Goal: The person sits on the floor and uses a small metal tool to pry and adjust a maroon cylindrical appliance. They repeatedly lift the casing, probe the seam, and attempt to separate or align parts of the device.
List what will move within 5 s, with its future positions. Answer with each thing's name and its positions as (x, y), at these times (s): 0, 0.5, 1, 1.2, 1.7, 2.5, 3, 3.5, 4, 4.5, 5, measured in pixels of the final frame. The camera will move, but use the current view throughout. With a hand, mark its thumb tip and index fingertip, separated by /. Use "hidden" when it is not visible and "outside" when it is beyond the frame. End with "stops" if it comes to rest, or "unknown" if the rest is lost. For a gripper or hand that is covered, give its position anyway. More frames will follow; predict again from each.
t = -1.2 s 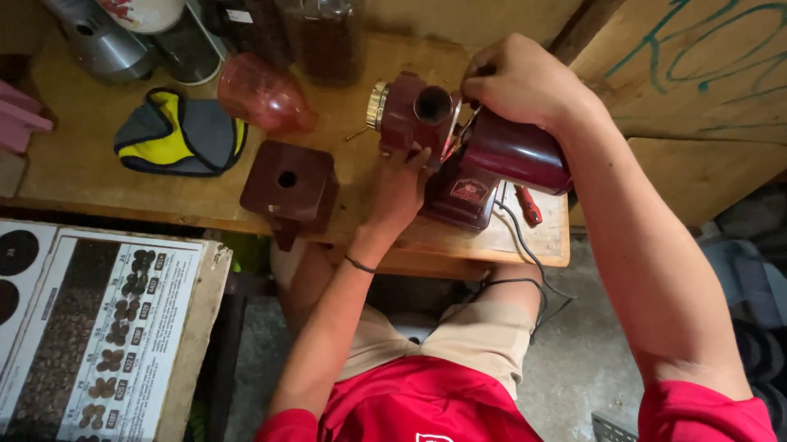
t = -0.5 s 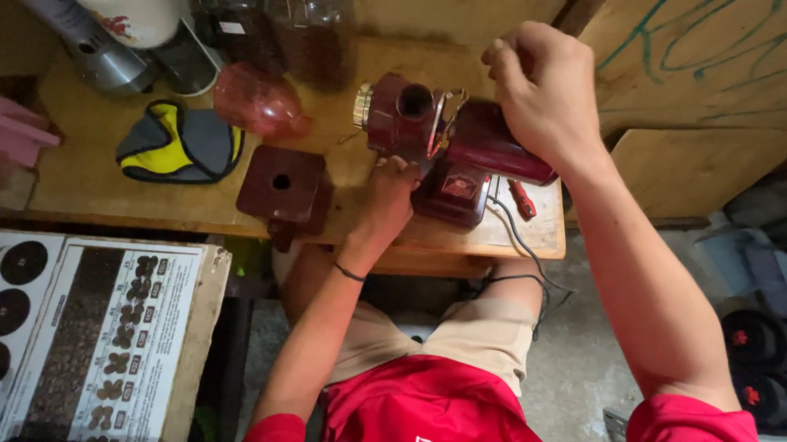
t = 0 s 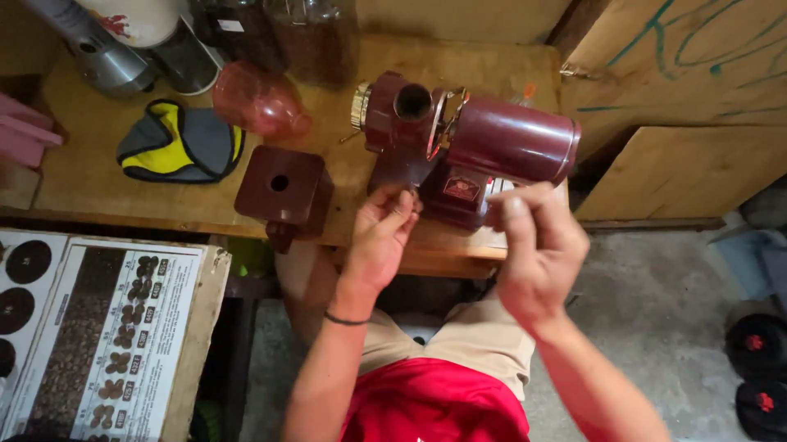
small metal screw: (412, 196) (425, 214) (412, 181) (412, 178) (413, 168) hidden hidden hidden hidden hidden hidden
left hand: (409, 196)/(408, 191) (419, 206)/(423, 201) (409, 184)/(405, 178) (420, 173)/(418, 163) (418, 176)/(409, 165) (415, 166)/(408, 153) (428, 146)/(435, 131) (432, 147)/(434, 134) (425, 150)/(426, 146) (429, 151)/(422, 158) (411, 164)/(414, 161)
right hand: (515, 197)/(492, 199) (472, 224)/(458, 212) (465, 228)/(458, 215) (471, 224)/(463, 213) (484, 200)/(483, 193) (450, 91)/(471, 100) (446, 89)/(459, 100) (451, 78)/(448, 90) (445, 187)/(429, 169) (423, 175)/(422, 160) (421, 162)/(425, 162)

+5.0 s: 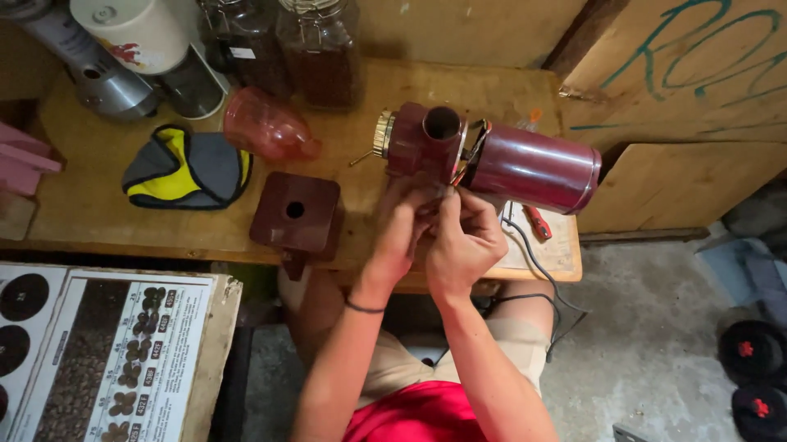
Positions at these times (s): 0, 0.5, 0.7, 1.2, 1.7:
left hand: (431, 190)/(432, 187) (456, 152)/(398, 109) (461, 148)/(407, 112) (454, 143)/(398, 111) (432, 150)/(395, 114)
right hand: (446, 190)/(449, 190) (449, 192)/(452, 188) (450, 197)/(452, 187) (539, 182)/(522, 168) (486, 139)/(475, 142)

